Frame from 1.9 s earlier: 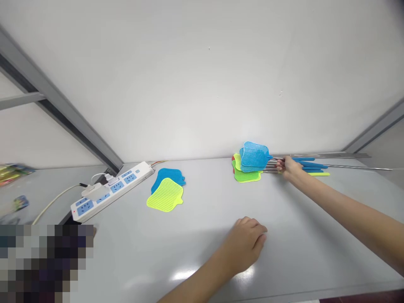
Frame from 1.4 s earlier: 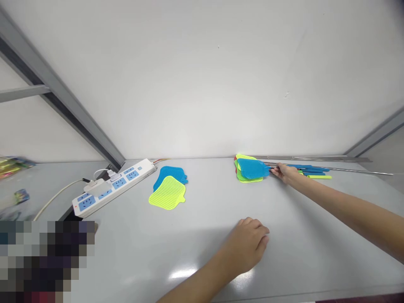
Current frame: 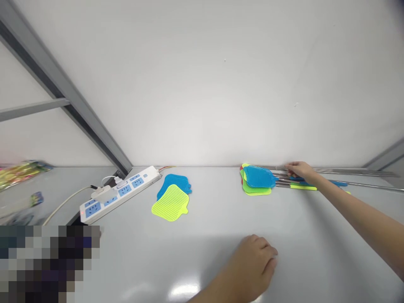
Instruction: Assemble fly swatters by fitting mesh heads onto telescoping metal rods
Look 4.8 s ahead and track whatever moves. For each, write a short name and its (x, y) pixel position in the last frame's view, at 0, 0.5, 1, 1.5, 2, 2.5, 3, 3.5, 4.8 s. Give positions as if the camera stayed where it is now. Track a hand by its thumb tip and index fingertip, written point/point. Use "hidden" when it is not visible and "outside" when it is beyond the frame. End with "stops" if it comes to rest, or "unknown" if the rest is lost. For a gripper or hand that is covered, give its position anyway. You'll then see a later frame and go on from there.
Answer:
telescoping metal rod: hidden hidden hidden hidden hidden (316, 168) (314, 170) (317, 164) (290, 229)
left hand: (277, 263)/(281, 262) (275, 266)/(278, 260) (274, 266)/(276, 259) (271, 263)/(276, 257) (270, 262)/(279, 257) (269, 259)/(279, 255) (271, 258)/(279, 255) (270, 257)/(279, 255) (244, 216)/(235, 220)
right hand: (284, 168)/(285, 169) (285, 172)/(284, 169) (289, 173)/(288, 172) (294, 171)/(293, 173) (297, 171)/(295, 172) (299, 172)/(299, 174) (300, 169)/(300, 171) (303, 162)/(298, 161) (250, 213)/(250, 220)

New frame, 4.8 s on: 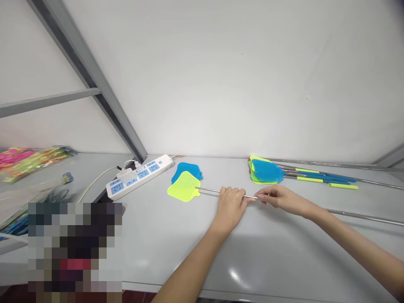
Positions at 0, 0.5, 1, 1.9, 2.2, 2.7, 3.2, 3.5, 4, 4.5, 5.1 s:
telescoping metal rod: (297, 206) (307, 193) (290, 189) (275, 196) (277, 197) (279, 193) (281, 190) (282, 193) (283, 192) (285, 195) (287, 192)
left hand: (253, 197)/(244, 202) (252, 192)/(243, 198) (247, 190)/(237, 197) (246, 196)/(241, 206) (246, 196)/(241, 207) (248, 193)/(241, 203) (254, 199)/(238, 201) (246, 194)/(238, 196) (247, 194)/(229, 201) (248, 195)/(232, 204) (247, 195)/(236, 205)
right hand: (260, 194)/(259, 202) (265, 195)/(253, 201) (249, 178)/(249, 199) (244, 189)/(252, 208) (244, 190)/(252, 208) (266, 180)/(262, 193) (261, 181)/(263, 198) (264, 180)/(264, 198) stops

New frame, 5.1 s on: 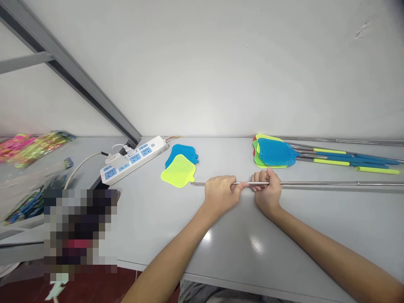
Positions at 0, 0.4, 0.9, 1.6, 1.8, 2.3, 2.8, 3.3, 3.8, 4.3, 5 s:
telescoping metal rod: (297, 183) (298, 182) (302, 180) (306, 182) stops
left hand: (245, 183)/(232, 193) (246, 182)/(232, 191) (245, 182)/(233, 189) (239, 178)/(224, 186) (239, 178)/(225, 186) (240, 178)/(228, 182) (239, 178)/(231, 182) (242, 180)/(233, 183) (241, 180)/(235, 183) stops

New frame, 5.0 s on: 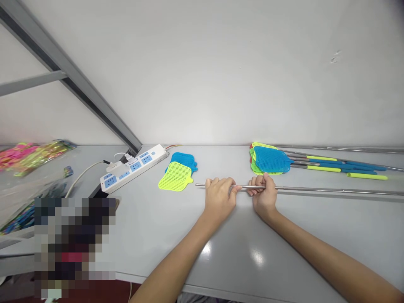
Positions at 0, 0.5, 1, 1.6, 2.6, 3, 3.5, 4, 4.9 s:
left hand: (238, 186)/(235, 190) (239, 186)/(235, 190) (240, 186)/(236, 190) (238, 185)/(230, 188) (241, 186)/(226, 191) (240, 188)/(226, 193) (243, 190)/(233, 192) (242, 191)/(237, 196) (244, 191)/(237, 196)

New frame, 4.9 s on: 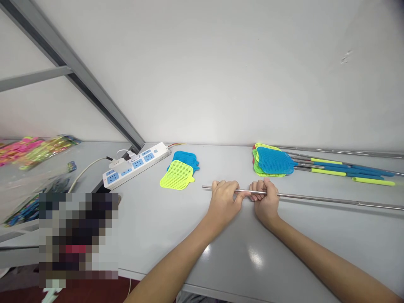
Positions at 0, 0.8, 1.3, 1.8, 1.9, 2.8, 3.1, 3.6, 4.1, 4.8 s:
telescoping metal rod: (302, 197) (304, 194) (304, 193) (306, 193) (307, 193) (319, 192) (321, 191) (313, 193) (316, 191) (319, 190)

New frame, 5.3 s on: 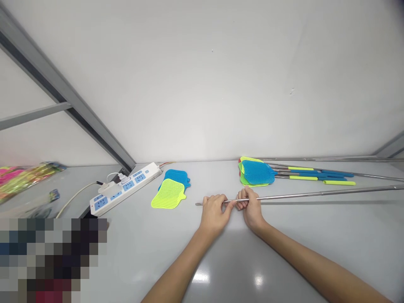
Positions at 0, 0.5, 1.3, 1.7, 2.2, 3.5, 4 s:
telescoping metal rod: (299, 195) (296, 204) (291, 206) (291, 203) (294, 201) (288, 200) (291, 199)
left hand: (234, 201)/(228, 208) (232, 199)/(225, 201) (214, 195)/(214, 204) (218, 196)/(217, 205) (219, 197)/(218, 207) (222, 203)/(223, 213) (225, 204)/(224, 214)
right hand: (246, 186)/(247, 203) (248, 187)/(248, 203) (253, 187)/(252, 205) (252, 187)/(252, 204) (251, 185)/(251, 203) (255, 189)/(256, 206) (254, 188)/(254, 205)

